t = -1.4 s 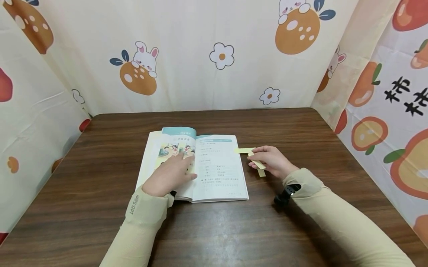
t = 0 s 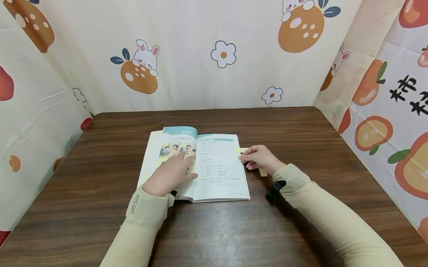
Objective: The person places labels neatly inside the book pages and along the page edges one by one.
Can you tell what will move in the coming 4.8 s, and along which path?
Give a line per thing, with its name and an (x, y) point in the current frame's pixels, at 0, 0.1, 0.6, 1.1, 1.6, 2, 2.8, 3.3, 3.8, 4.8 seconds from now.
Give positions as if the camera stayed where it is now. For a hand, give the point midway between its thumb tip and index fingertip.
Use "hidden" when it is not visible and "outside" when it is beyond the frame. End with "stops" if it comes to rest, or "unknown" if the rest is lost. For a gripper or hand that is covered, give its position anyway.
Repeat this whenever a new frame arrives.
right hand: (241, 159) (241, 159) (240, 158) (241, 160) (244, 157) (256, 153) (265, 173) (265, 175) (265, 175) (265, 165)

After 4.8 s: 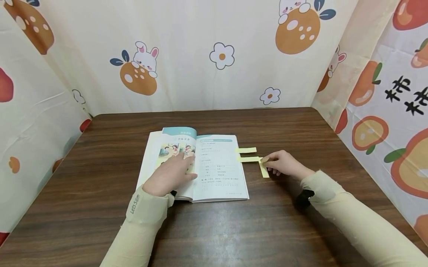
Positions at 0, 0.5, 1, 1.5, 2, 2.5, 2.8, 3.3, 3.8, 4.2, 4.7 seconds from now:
yellow sticky label: (264, 161) (267, 157) (268, 158) (270, 156) (271, 156) (273, 156) (273, 156) (268, 155) (264, 160) (257, 164) (251, 164)
right hand: (263, 166) (265, 165) (265, 165) (268, 162) (267, 162) (268, 162) (267, 163) (264, 156) (257, 158) (251, 160) (243, 162)

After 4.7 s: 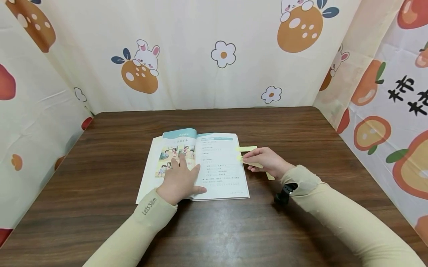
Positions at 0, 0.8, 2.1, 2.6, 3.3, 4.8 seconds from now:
right hand: (244, 162) (242, 166) (258, 163) (265, 171) (268, 177) (272, 174)

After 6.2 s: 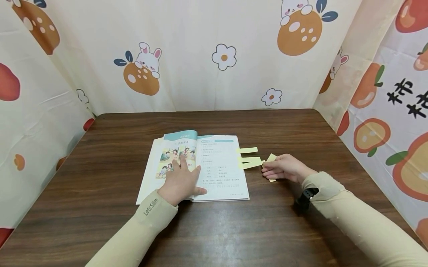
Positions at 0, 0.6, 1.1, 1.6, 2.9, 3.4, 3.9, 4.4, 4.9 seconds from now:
yellow sticky label: (270, 159) (274, 158) (276, 157) (277, 158) (258, 165) (252, 167) (246, 171) stops
right hand: (264, 168) (266, 164) (267, 163) (268, 164) (252, 165) (248, 168) (244, 174) stops

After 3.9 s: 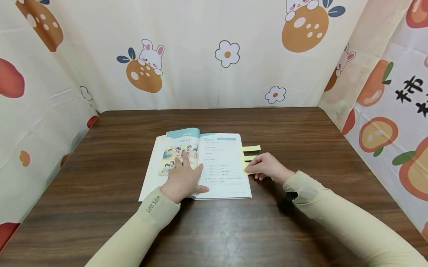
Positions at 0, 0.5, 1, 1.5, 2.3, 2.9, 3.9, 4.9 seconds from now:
yellow sticky label: (249, 171) (248, 171) (249, 173) (255, 174) (143, 166) stops
right hand: (246, 173) (247, 173) (248, 173) (259, 168) (249, 177) (242, 199) (251, 185) (205, 169)

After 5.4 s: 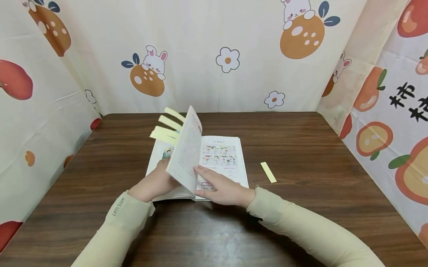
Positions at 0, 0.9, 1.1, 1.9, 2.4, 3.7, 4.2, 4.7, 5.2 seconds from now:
left hand: (188, 168) (144, 172) (141, 167) (193, 166) (202, 177) (206, 182) stops
right hand: (195, 180) (188, 190) (188, 191) (192, 190) (212, 194) (271, 181) (270, 173) (267, 171) (265, 167)

